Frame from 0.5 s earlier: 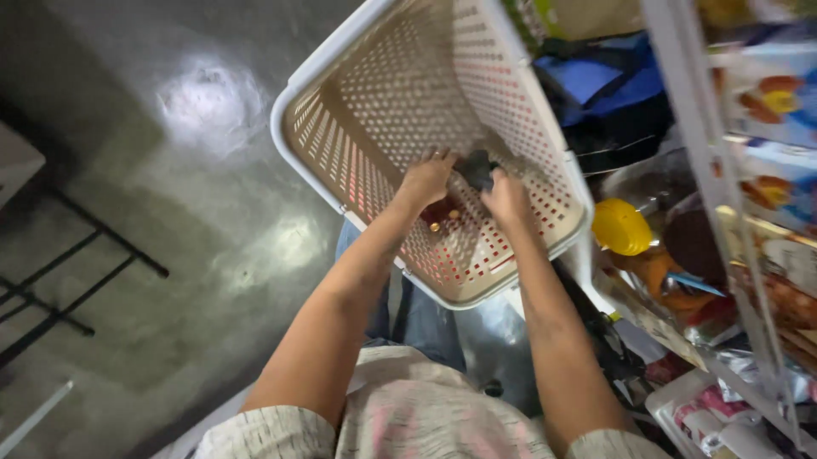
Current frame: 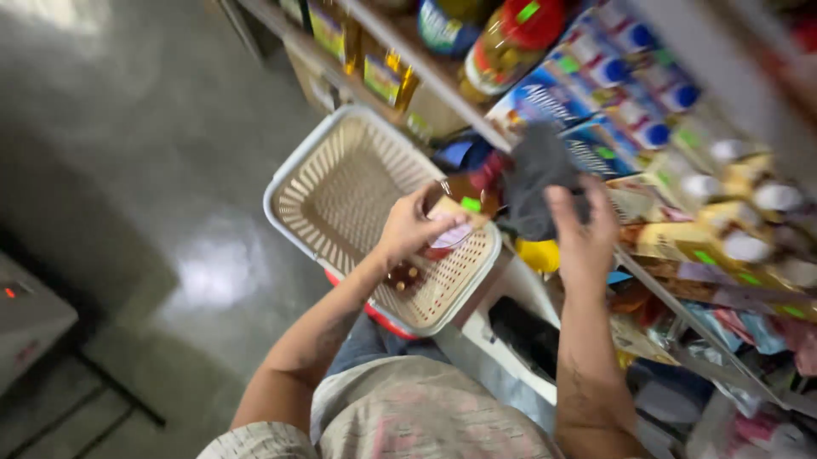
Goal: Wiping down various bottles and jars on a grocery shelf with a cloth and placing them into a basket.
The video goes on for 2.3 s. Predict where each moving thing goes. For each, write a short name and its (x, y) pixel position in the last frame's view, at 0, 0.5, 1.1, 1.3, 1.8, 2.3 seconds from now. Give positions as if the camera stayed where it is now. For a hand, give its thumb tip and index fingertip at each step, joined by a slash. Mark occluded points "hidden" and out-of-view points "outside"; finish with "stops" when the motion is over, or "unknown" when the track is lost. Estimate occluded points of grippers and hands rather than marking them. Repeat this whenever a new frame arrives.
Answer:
dark gray cloth: (541, 181) (695, 181) (690, 189) (655, 234) (715, 208) (563, 259)
amber bottle with dark red cap: (460, 212) (629, 220) (642, 212) (634, 212) (668, 229) (691, 226)
left hand: (465, 224)/(448, 192) (653, 197)/(617, 201) (698, 149)/(659, 171) (656, 156)/(640, 159) (713, 224)/(648, 189) (701, 215)/(686, 144)
right hand: (539, 200)/(562, 185) (694, 179)/(683, 174) (706, 199)/(688, 177) (662, 271)/(704, 197) (716, 228)/(712, 208) (569, 257)/(601, 232)

